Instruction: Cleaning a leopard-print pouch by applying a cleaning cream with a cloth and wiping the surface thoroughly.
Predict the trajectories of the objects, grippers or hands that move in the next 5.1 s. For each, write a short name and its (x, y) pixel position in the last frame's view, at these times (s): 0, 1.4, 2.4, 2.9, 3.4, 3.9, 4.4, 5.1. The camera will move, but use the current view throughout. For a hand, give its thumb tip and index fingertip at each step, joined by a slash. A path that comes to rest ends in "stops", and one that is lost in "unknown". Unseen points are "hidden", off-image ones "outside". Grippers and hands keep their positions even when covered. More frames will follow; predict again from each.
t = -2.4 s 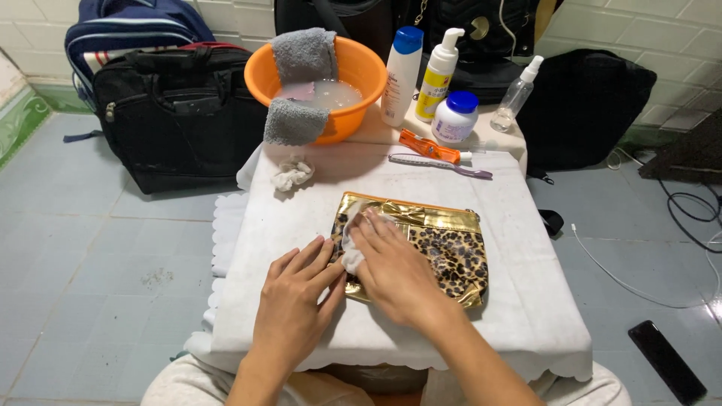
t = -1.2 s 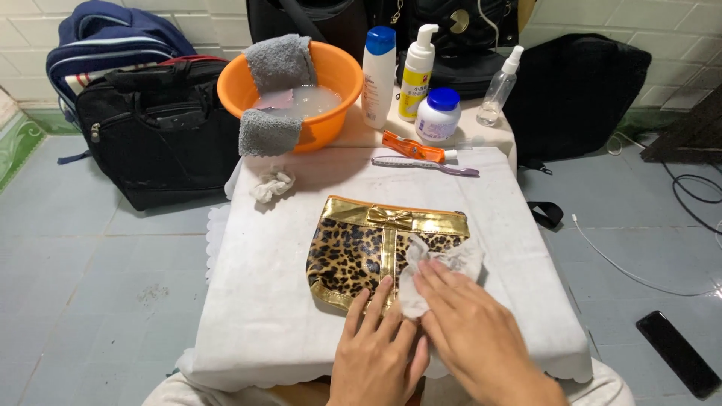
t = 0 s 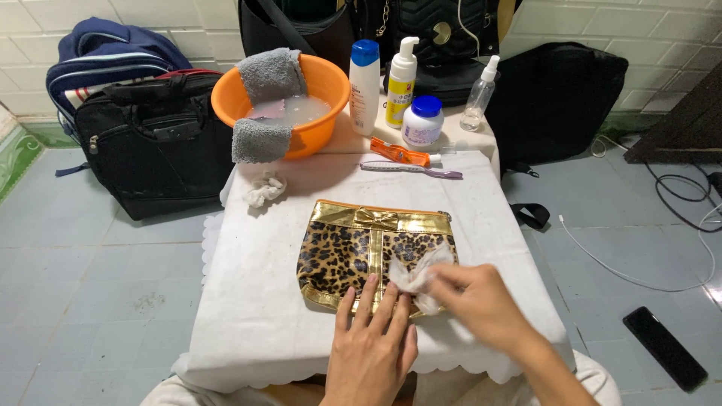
thin white cleaning wipe: (421, 279) (424, 240) (431, 238) (445, 208) (375, 228) (381, 237) (385, 233) (409, 210)
right hand: (432, 286)/(417, 283) (405, 267)/(403, 236) (433, 253)/(419, 222) (474, 178)/(461, 181) (391, 238)/(374, 219) (383, 230)/(389, 225) (390, 224)/(389, 228) (411, 176)/(421, 212)

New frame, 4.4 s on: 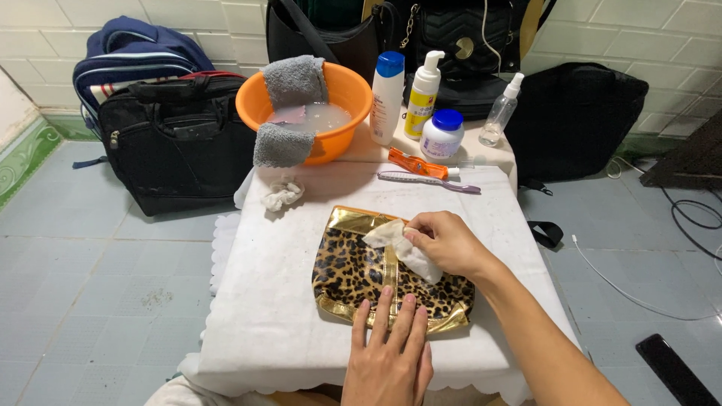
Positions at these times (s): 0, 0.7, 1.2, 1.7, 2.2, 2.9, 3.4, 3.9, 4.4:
thin white cleaning wipe: (404, 246) (430, 223) (371, 221) (368, 224) (367, 225) (412, 204) (400, 222) (403, 229) (401, 224)
right hand: (410, 237)/(407, 241) (433, 190)/(442, 226) (395, 233)/(373, 213) (384, 232)/(384, 227) (378, 238)/(377, 231) (410, 182)/(402, 187) (407, 240)/(402, 233) (405, 252)/(408, 239) (402, 236)/(401, 232)

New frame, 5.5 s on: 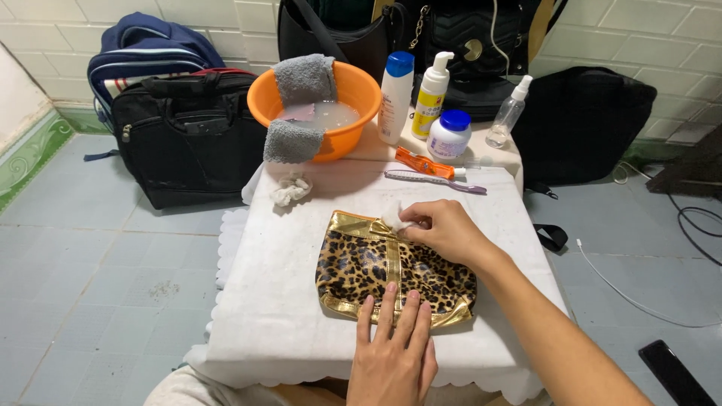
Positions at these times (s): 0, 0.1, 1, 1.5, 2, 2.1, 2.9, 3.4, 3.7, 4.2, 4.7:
thin white cleaning wipe: (396, 219) (397, 219) (417, 206) (408, 228) (428, 231) (440, 228) (450, 245) (416, 246) (432, 249) (431, 286) (575, 292)
left hand: (432, 350)/(427, 308) (433, 350)/(427, 308) (434, 352)/(428, 309) (433, 351)/(427, 309) (432, 349)/(427, 308) (433, 350)/(427, 308) (432, 350)/(426, 308) (429, 347)/(425, 307) (430, 348)/(427, 306) (436, 345)/(424, 323) (430, 290)/(427, 289)
right hand: (405, 236)/(403, 223) (406, 234)/(402, 219) (430, 216)/(420, 201) (417, 250)/(421, 249) (439, 222)/(424, 235) (464, 210)/(439, 218) (468, 228)/(447, 245) (432, 284)/(411, 243) (442, 281)/(449, 245) (447, 327)/(431, 292) (622, 279)/(588, 271)

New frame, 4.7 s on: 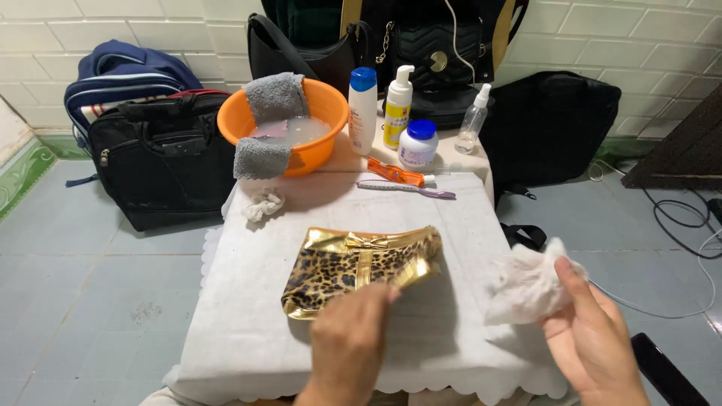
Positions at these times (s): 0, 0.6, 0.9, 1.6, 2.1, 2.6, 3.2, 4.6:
leopard-print pouch with gold trim: (361, 268) (387, 294) (381, 296) stops
thin white cleaning wipe: (528, 283) (474, 230) (359, 233) (390, 235) (371, 320) (392, 233) (396, 358) (387, 249)
left hand: (388, 291)/(386, 290) (323, 251)/(334, 264) (344, 259)/(327, 248) (343, 272)/(337, 238) (331, 286)/(325, 239) (336, 280)/(329, 237) (331, 281)/(334, 229) (337, 274)/(332, 232)
right hand: (566, 268)/(540, 263) (476, 233)/(465, 230) (356, 259)/(349, 246) (379, 264)/(384, 235) (387, 362)/(371, 323) (389, 261)/(390, 231) outside/(396, 374) (377, 284)/(383, 257)

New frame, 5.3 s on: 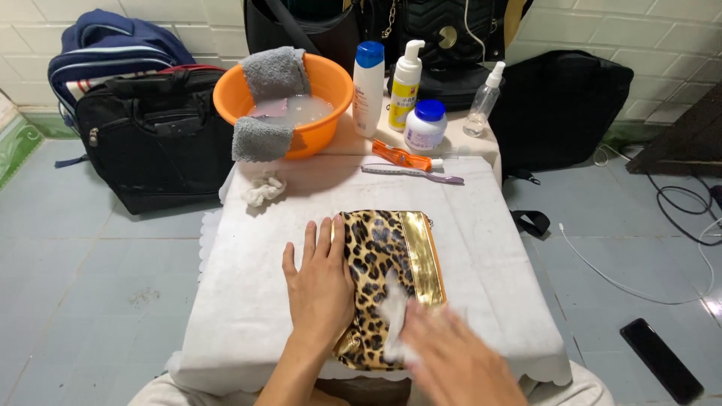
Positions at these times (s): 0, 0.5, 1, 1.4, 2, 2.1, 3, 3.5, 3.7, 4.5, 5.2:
thin white cleaning wipe: (398, 319) (370, 227) (397, 346) (377, 225) (394, 327) (403, 309) (402, 338) (381, 225) (367, 257) (385, 222) (436, 348)
right hand: (408, 365)/(400, 317) (354, 260)/(358, 219) (409, 386)/(392, 354) (365, 254)/(364, 220) (406, 375)/(388, 343) (412, 347)/(398, 313) (407, 388)/(394, 354) (368, 251)/(370, 218) (352, 299)/(349, 260) (367, 246)/(370, 217) (477, 349)/(458, 341)

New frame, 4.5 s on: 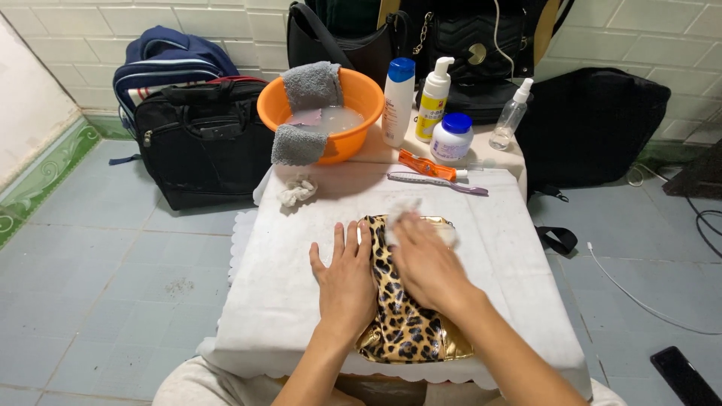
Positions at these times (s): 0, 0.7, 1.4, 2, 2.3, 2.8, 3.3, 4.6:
thin white cleaning wipe: (412, 224) (458, 351) (442, 304) (406, 289) (403, 281) (411, 259) (423, 261) (377, 238)
left hand: (363, 262)/(365, 226) (362, 266)/(361, 225) (401, 284)/(405, 281) (394, 330)/(368, 283) (400, 377)/(371, 325) (411, 374)/(368, 321) stops
right hand: (394, 246)/(397, 220) (499, 353)/(480, 346) (471, 292)/(459, 291) (410, 313)/(405, 257) (378, 350)/(382, 291) (365, 307)/(388, 254) (386, 295)/(420, 254) (338, 262)/(367, 220)

